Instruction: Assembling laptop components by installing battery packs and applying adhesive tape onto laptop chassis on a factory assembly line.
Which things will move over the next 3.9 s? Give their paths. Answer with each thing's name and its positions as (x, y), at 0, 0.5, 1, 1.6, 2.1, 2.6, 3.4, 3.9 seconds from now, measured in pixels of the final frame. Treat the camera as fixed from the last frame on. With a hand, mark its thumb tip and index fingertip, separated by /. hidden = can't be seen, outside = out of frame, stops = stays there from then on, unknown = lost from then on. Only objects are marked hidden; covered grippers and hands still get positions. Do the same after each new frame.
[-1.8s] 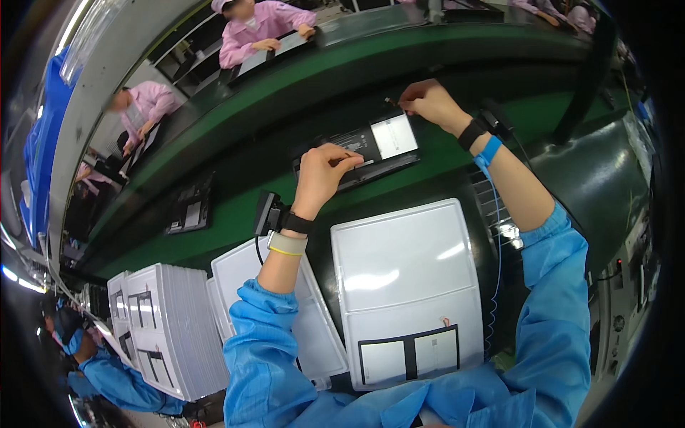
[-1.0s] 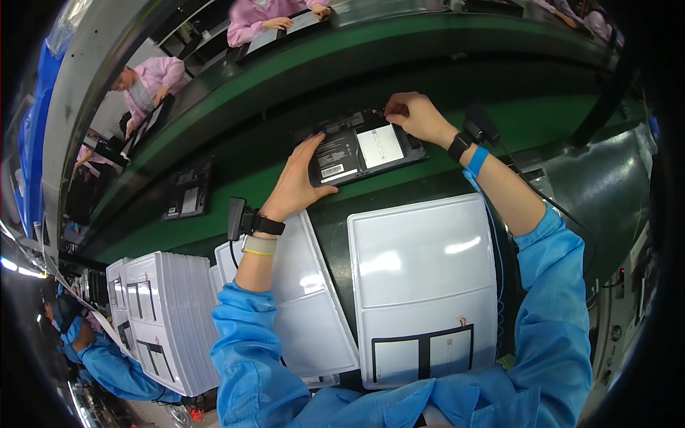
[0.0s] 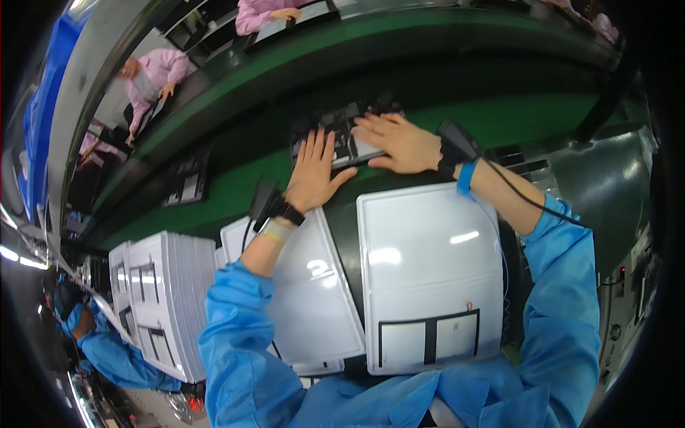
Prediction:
black and white battery pack: (342, 146) (329, 172) stops
black laptop chassis: (342, 137) (329, 165) stops
empty white plastic tray: (302, 289) (302, 289) (265, 285) (151, 397) outside outside hidden hidden
clear sheet of black tape strips: (527, 171) (527, 171) (527, 171) (527, 171) (527, 171) (527, 171) (527, 171) (549, 240)
left hand: (351, 171)/(329, 132) (296, 214)/(277, 183) (243, 270)/(240, 267) (121, 330)/(109, 320) outside outside (440, 344)/(443, 308) (492, 255)/(487, 243)
right hand: (373, 164)/(357, 130) (376, 151)/(371, 113) (374, 92)/(368, 65) (342, 204)/(326, 183) (326, 266)/(333, 257) (443, 182)/(436, 180) (571, 245)/(583, 233) (550, 240)/(564, 230)

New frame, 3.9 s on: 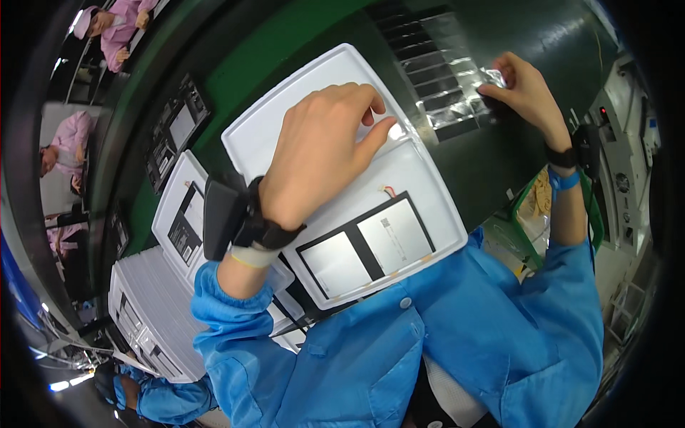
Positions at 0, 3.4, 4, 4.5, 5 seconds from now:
clear sheet of black tape strips: (441, 75) (455, 170) (453, 98) stops
black tape strip: hidden hidden (286, 274) (402, 286) (382, 222)
left hand: (382, 131)/(371, 119) (302, 63)/(292, 82) (270, 271)/(261, 263) (387, 312)/(389, 308) (356, 254)/(357, 239)
right hand: (482, 89)/(498, 73) (462, 10)/outside (488, 33)/(493, 16) (411, 275)/(413, 272) (400, 212)/(409, 209)

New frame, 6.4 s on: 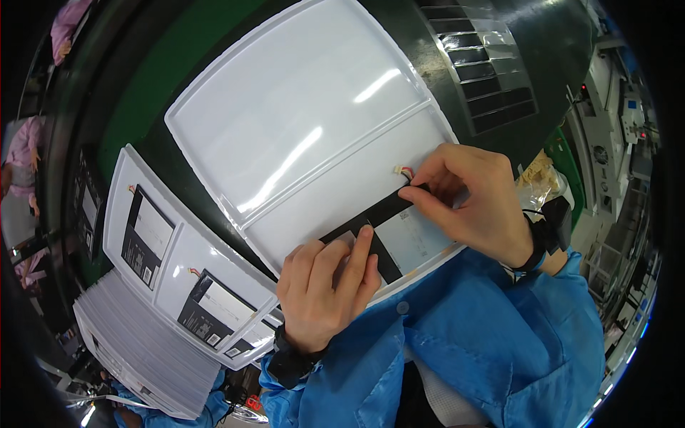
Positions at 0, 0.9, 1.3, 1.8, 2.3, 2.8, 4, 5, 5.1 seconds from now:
white tray holding one battery: (324, 163) (324, 163) (330, 156) (326, 141) (335, 142) (321, 153) (128, 353) hidden hidden
black tape strip: (390, 208) (403, 197) (407, 202) (407, 202) (407, 202) (407, 202) hidden hidden hidden
left hand: (358, 256)/(370, 228) (350, 255)/(370, 219) (289, 259)/(262, 223) (284, 263)/(234, 237) (298, 250)/(244, 225) (283, 267)/(224, 243) (141, 386)/(137, 382) (354, 194)/(390, 129) (417, 186)/(447, 135)
right hand: (409, 194)/(428, 182) (440, 224)/(424, 195) (456, 187)/(451, 130) (477, 154)/(461, 109) (471, 150)/(461, 111) (476, 163)/(469, 110) (533, 50)/(527, 27) (513, 124)/(527, 109) (512, 122)/(526, 106)

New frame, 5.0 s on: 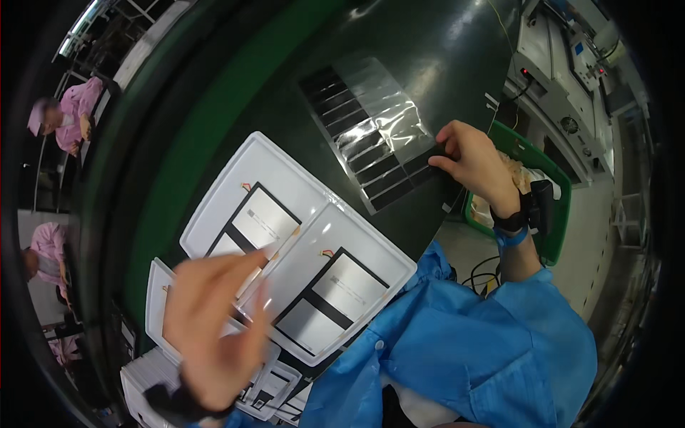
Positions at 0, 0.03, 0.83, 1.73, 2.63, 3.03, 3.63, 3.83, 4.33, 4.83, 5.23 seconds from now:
clear sheet of black tape strips: (371, 131) (367, 132) (373, 105) (330, 117) stops
black tape strip: hidden hidden (386, 164) (277, 279) (257, 214) (257, 216) (259, 215) (254, 217) stops
left hand: (255, 289)/(255, 258) (293, 276)/(296, 245) (387, 171)/(379, 159) (267, 295)/(219, 244) (245, 259)/(233, 238) (241, 260)/(234, 238) (241, 265)/(239, 234) (241, 265)/(237, 240) stops
right hand: (435, 163)/(446, 141) (433, 163)/(444, 140) (400, 166)/(386, 158) (276, 257)/(272, 245) (252, 205)/(259, 199) stops

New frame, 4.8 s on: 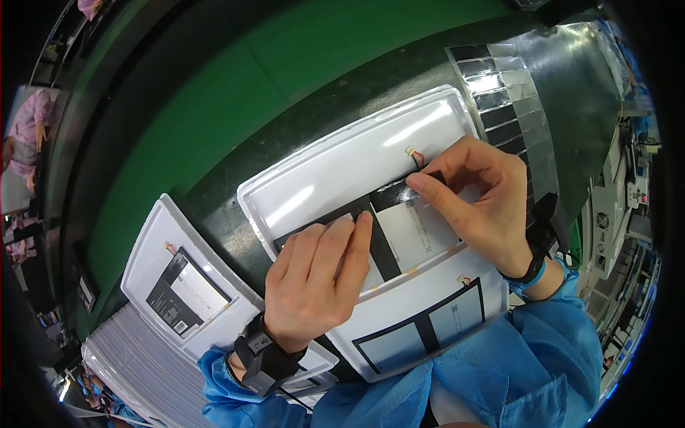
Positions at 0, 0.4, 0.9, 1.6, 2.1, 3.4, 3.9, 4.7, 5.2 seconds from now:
clear sheet of black tape strips: (503, 116) (503, 116) (503, 116) (503, 116) (503, 116) (503, 116) (503, 116) (535, 144) (550, 172)
left hand: (347, 246)/(360, 220) (347, 245)/(360, 220) (343, 252)/(367, 209) (339, 250)/(367, 211) (335, 251)/(366, 208) (339, 236)/(355, 213) (339, 235)/(353, 212) (552, 269)/(561, 249) (537, 240)/(554, 216)
right hand: (415, 181)/(428, 176) (416, 182)/(428, 178) (415, 185)/(430, 181) (418, 186)/(439, 178) (420, 186)/(434, 166) (440, 187)/(440, 162) (537, 147)/(543, 122) (573, 216)/(562, 204) (562, 220)/(557, 205)

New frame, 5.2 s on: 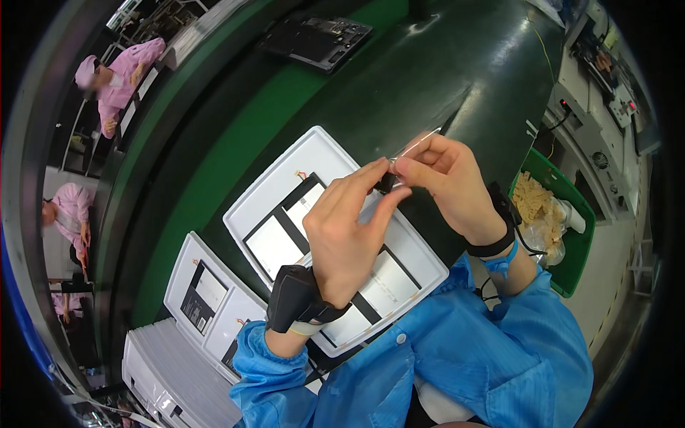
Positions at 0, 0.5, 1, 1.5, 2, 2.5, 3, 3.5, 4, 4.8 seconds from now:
clear sheet of black tape strips: (426, 139) (449, 131) (390, 139) (407, 163) stops
black tape strip: (386, 182) (378, 177) (259, 170) (347, 309) (379, 269) (373, 269) (373, 269) (373, 269) (370, 270) (369, 264)
left hand: (393, 192)/(383, 165) (379, 191)/(372, 166) (228, 176)/(244, 160) (353, 334)/(317, 281) (359, 313)/(339, 289) (355, 298)/(347, 285) (353, 298)/(348, 285) (352, 299)/(356, 278) stops
right hand: (403, 165)/(399, 158) (387, 169)/(390, 159) (438, 130)/(424, 126) (468, 131)/(480, 108) (380, 274)/(392, 272) (378, 267)/(390, 270) (378, 266)/(388, 268) (377, 267)/(389, 267) (374, 267)/(391, 261) (399, 286)/(374, 253)

